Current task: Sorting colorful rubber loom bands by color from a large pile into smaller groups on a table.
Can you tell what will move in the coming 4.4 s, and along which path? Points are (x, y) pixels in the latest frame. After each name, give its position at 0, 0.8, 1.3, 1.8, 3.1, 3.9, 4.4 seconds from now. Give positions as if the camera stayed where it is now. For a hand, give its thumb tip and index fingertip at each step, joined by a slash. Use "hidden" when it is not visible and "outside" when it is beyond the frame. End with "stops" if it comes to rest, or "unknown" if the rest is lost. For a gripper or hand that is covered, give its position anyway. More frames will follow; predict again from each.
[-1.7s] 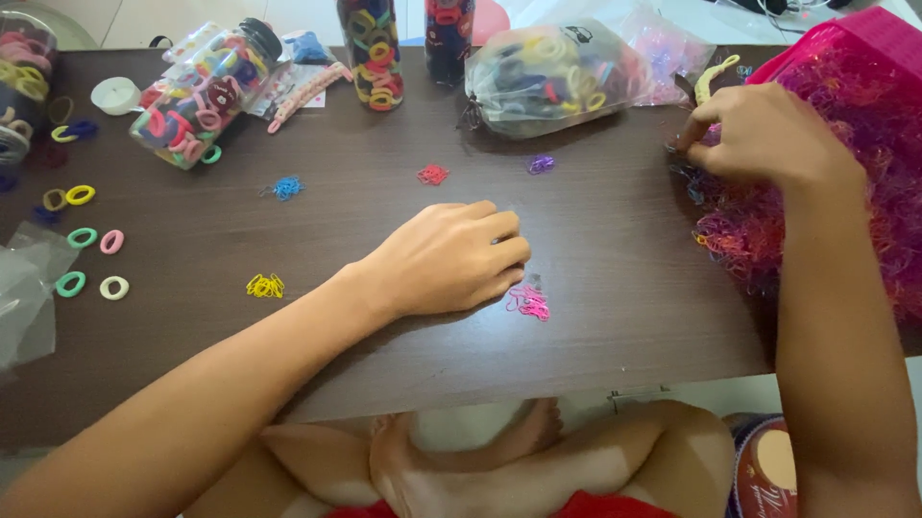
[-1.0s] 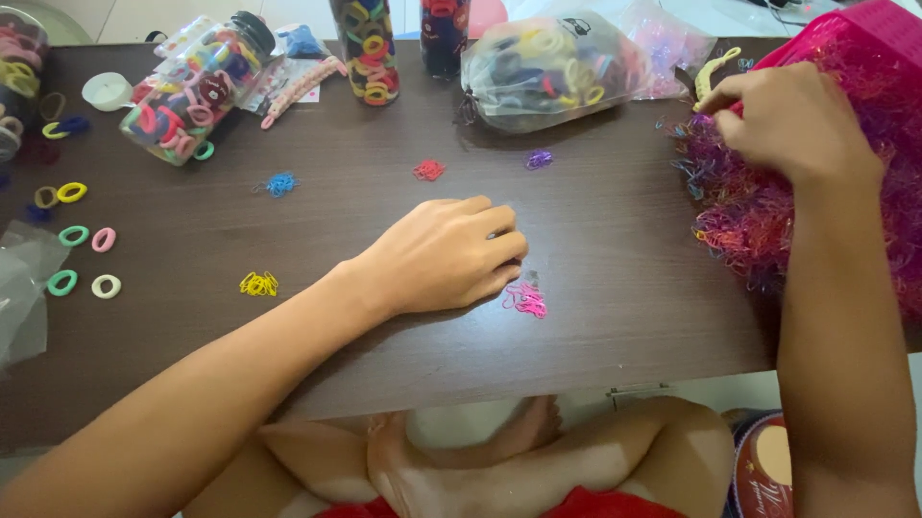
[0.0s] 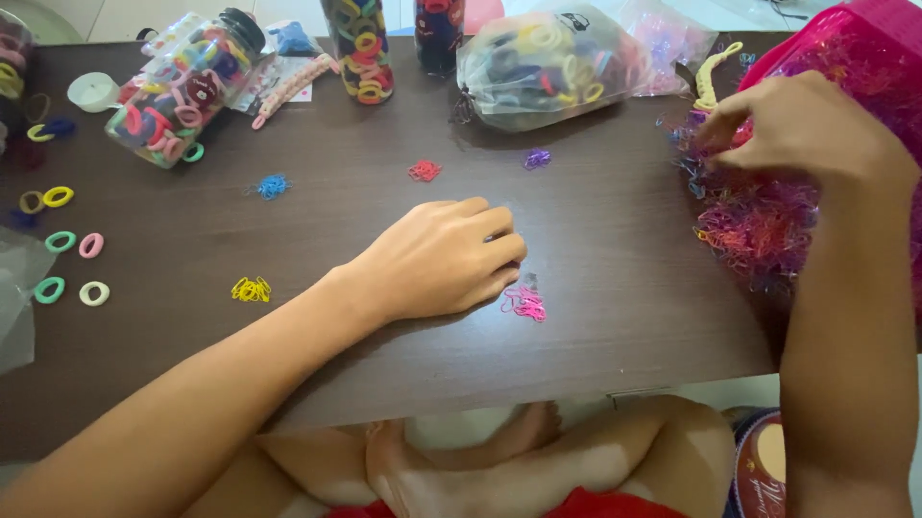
purple loom bands: hidden hidden hidden (620, 171) (591, 168) (557, 150) (551, 155)
right hand: (726, 173)/(711, 141) (717, 173)/(702, 167) (704, 178)/(705, 170) (635, 177)/(634, 167) (603, 172)/(598, 154) (574, 152)/(575, 142) (573, 166)/(579, 161)

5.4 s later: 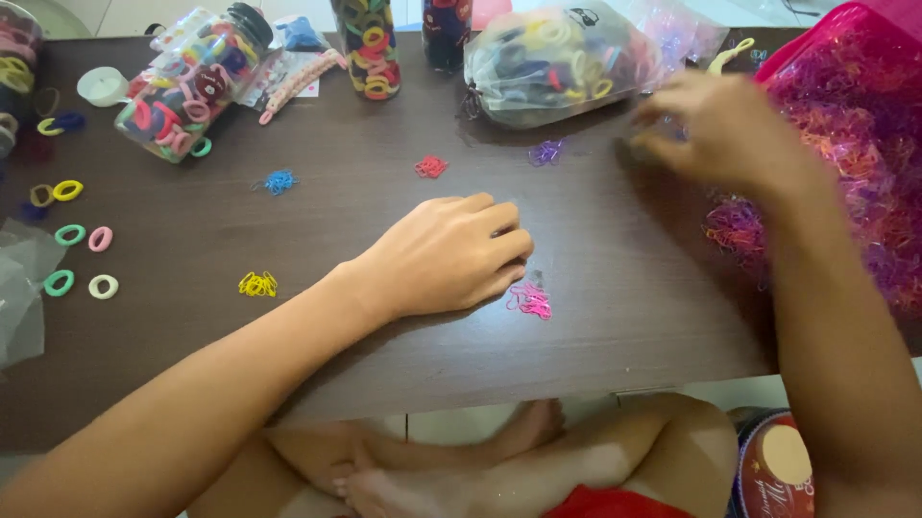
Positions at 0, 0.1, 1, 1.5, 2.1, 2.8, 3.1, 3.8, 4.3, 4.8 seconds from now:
purple loom band: hidden (595, 156) (563, 146) hidden hidden hidden hidden hidden hidden hidden
yellow loom band: hidden hidden hidden hidden hidden hidden (497, 204) (247, 275) hidden hidden
left hand: (517, 265)/(509, 252) (516, 269)/(510, 254) (517, 268)/(509, 254) (516, 266)/(508, 253) (514, 265)/(505, 254) (510, 220)/(505, 185) (495, 201)/(483, 196) (211, 267)/(218, 262) (286, 286)/(296, 268) (535, 240)/(520, 231)
right hand: (644, 143)/(639, 118) (613, 162)/(612, 142) (593, 152)/(581, 132) (717, 146)/(708, 128) (698, 139)/(704, 130) (528, 208)/(522, 197) (523, 213)/(510, 205) (557, 186)/(544, 147) (658, 98)/(641, 80) (726, 118)/(712, 104)

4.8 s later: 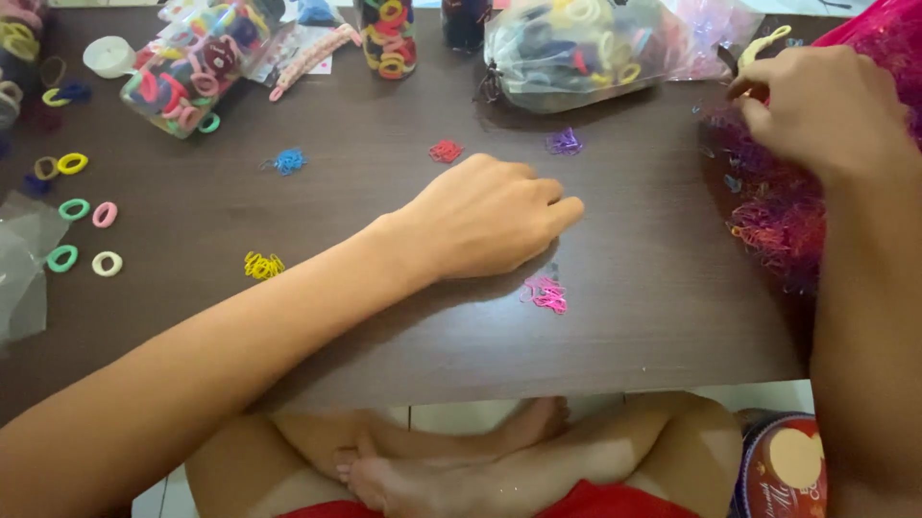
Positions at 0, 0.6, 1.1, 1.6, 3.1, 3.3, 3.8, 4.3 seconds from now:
pink loom band: hidden hidden hidden hidden hidden hidden (677, 151) (574, 269)
right hand: (763, 104)/(748, 89) (782, 137)/(758, 125) (743, 129)/(729, 117) (691, 130)/(687, 118) (714, 134)/(703, 114) (707, 146)/(692, 129) (693, 157)/(686, 134) (597, 274)/(581, 269)

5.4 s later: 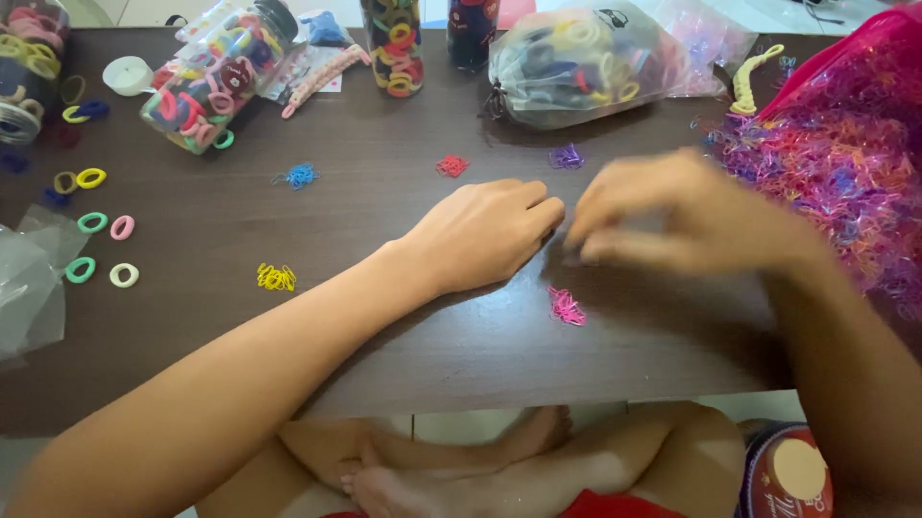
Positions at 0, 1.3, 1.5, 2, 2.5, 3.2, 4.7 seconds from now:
blue loom band: hidden hidden (574, 196) (557, 170) hidden hidden hidden
left hand: (543, 234)/(535, 223) (544, 210)/(560, 158) (560, 194)/(560, 143) (538, 188)/(556, 157) (262, 126)/(239, 102) (291, 114)/(268, 91) (556, 268)/(526, 276)
right hand: (594, 258)/(581, 246) (672, 139)/(659, 124) (586, 206)/(581, 195) (567, 187)/(570, 171) (581, 173)/(580, 159) (649, 118)/(645, 102) (647, 178)/(624, 172)

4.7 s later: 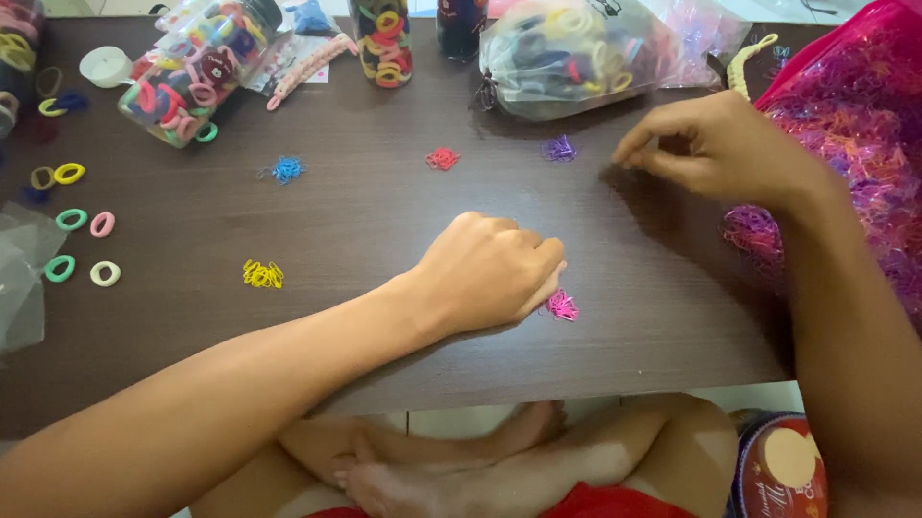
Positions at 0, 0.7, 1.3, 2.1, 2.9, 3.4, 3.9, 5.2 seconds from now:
red loom band: hidden (597, 182) (545, 189) (435, 144) hidden hidden hidden hidden
left hand: (551, 260)/(521, 268) (556, 241)/(540, 231) (534, 194)/(539, 184) (422, 132)/(423, 129) (426, 124)/(406, 124) (531, 258)/(503, 250) (529, 258)/(498, 253) (528, 261)/(494, 255)
right hand: (644, 167)/(621, 161) (611, 184)/(607, 169) (565, 179)/(558, 156) (571, 172)/(570, 126) (642, 104)/(635, 75) (743, 114)/(724, 97) (778, 120)/(771, 106) (748, 151)/(742, 146)

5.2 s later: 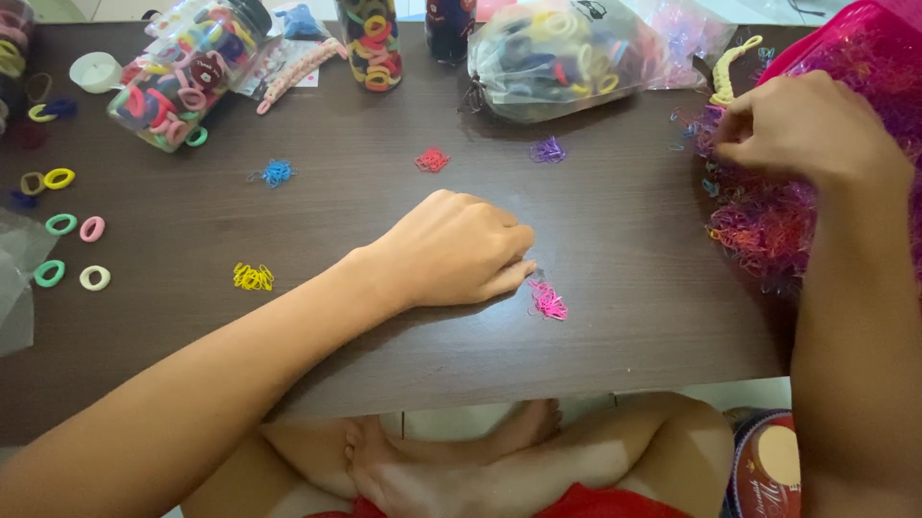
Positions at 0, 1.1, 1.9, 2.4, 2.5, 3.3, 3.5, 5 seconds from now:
purple loom band: (712, 151) (552, 146) hidden hidden hidden hidden hidden hidden
right hand: (739, 153)/(734, 149) (568, 149)/(572, 137) (539, 158)/(540, 156) (694, 103)/(670, 82) (750, 107)/(722, 92) (719, 150)/(714, 127) (711, 151)/(713, 134) (718, 149)/(697, 128)

